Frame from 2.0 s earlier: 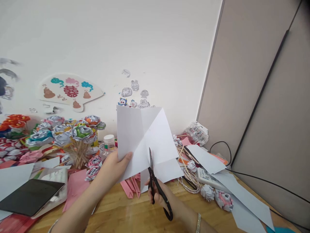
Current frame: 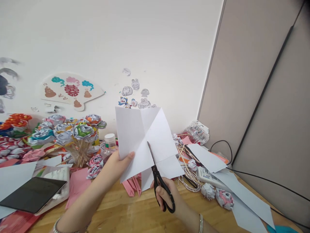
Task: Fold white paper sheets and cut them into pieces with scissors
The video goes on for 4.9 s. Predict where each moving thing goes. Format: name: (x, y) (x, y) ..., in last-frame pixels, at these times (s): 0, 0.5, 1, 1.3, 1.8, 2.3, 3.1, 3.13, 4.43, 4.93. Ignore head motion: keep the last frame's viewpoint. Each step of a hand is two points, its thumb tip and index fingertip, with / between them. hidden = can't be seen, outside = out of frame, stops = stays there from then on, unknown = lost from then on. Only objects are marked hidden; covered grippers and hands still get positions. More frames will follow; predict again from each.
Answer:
black-handled scissors: (156, 174) (160, 174) (161, 176) (162, 178) (164, 181) (165, 181) (163, 165) (163, 164) (172, 171) (172, 171)
creased white paper sheet: (140, 142) (144, 145) (145, 146) (147, 149) (148, 152) (148, 152) (145, 151) (145, 151) (155, 160) (154, 160)
left hand: (136, 151)/(135, 151) (141, 154)/(140, 155) (141, 155)/(140, 157) (146, 158)/(145, 162) (149, 161)/(147, 168) (150, 163)/(148, 168) (147, 162)/(146, 169) (148, 162)/(147, 171) (163, 171)/(165, 184) (162, 170)/(165, 184)
right hand: (156, 188)/(151, 188) (160, 183)/(152, 186) (161, 182)/(153, 184) (161, 181)/(154, 183) (163, 178)/(159, 193) (161, 179)/(161, 195) (168, 173)/(160, 178) (167, 173)/(161, 177) (167, 167)/(160, 177) (166, 168)/(162, 177)

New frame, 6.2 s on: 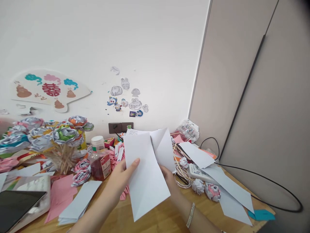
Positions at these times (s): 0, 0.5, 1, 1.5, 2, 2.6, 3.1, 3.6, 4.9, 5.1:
black-handled scissors: (160, 172) (158, 174) (158, 173) (159, 172) (158, 170) (142, 198) (122, 221) (130, 220) stops
creased white paper sheet: (145, 173) (141, 177) (142, 180) (144, 182) (145, 184) (108, 156) (119, 162) (124, 164) (142, 183) (143, 182)
white paper half sheet: hidden hidden hidden hidden hidden (161, 175) (161, 175) (161, 181) (148, 185) (147, 184)
left hand: (140, 158)/(141, 161) (133, 156)/(132, 162) (135, 157)/(133, 163) (137, 159)/(136, 162) (138, 161)/(138, 167) (105, 146)/(104, 148) (115, 149)/(113, 154) (121, 150)/(120, 155) unknown
right hand: (153, 174)/(150, 170) (151, 176)/(149, 178) unknown

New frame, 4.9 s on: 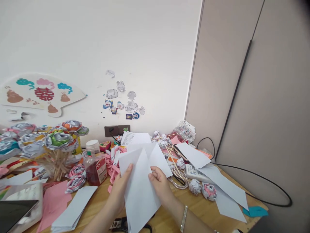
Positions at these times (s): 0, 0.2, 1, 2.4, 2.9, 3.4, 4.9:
creased white paper sheet: (138, 186) (139, 185) (132, 181) hidden (129, 180) hidden (128, 191)
long white paper strip: (193, 155) (193, 155) (192, 156) (189, 152) (192, 153) (190, 150) (129, 164)
right hand: (148, 174)/(147, 172) (163, 160)/(161, 161) (198, 159)/(206, 158) (189, 161)/(190, 163) (204, 148)/(203, 147) (198, 153)/(198, 148) (154, 168)/(155, 164)

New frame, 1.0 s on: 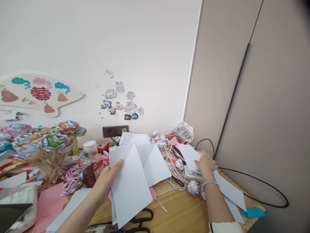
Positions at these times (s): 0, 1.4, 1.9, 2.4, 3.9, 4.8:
creased white paper sheet: (130, 183) hidden (127, 182) hidden (126, 193) (120, 175)
long white paper strip: (191, 157) (188, 153) (191, 154) (189, 151) (128, 166) (134, 198)
right hand: (197, 160)/(204, 159) (188, 162)/(188, 164) (203, 149)/(201, 148) (197, 154)/(196, 149) (153, 169)/(154, 166) (148, 173)/(151, 169)

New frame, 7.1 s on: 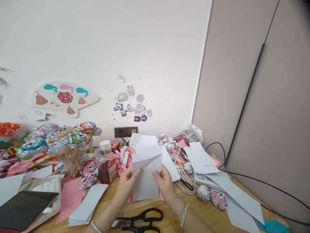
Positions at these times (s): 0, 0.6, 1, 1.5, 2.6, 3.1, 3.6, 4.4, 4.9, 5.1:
creased white paper sheet: (146, 176) (151, 177) (152, 176) (157, 183) (157, 186) (158, 187) (158, 186) (157, 183) (157, 182) (159, 178)
left hand: (141, 169)/(143, 168) (148, 171)/(150, 176) (143, 175)/(138, 182) (148, 178)/(148, 176) (145, 180)/(146, 183) (138, 171)/(140, 168) (140, 172)/(140, 166) unknown
right hand: (153, 171)/(152, 164) (157, 168)/(161, 157) (169, 163)/(170, 155) (173, 173)/(170, 170) (171, 180)/(167, 177) (174, 176)/(170, 171) (175, 176)/(171, 170) (176, 172)/(172, 166) stops

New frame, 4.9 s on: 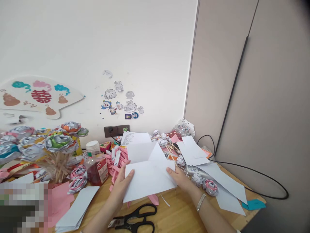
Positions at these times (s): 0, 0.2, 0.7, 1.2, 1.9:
creased white paper sheet: (150, 179) (152, 174) (137, 172) (137, 171) (133, 177)
left hand: (135, 169)/(137, 167) (138, 172)/(140, 174) (128, 174)/(126, 168) (125, 178)/(131, 174) unknown
right hand: (167, 167)/(163, 163) (168, 165)/(165, 162) (152, 168)/(152, 165) unknown

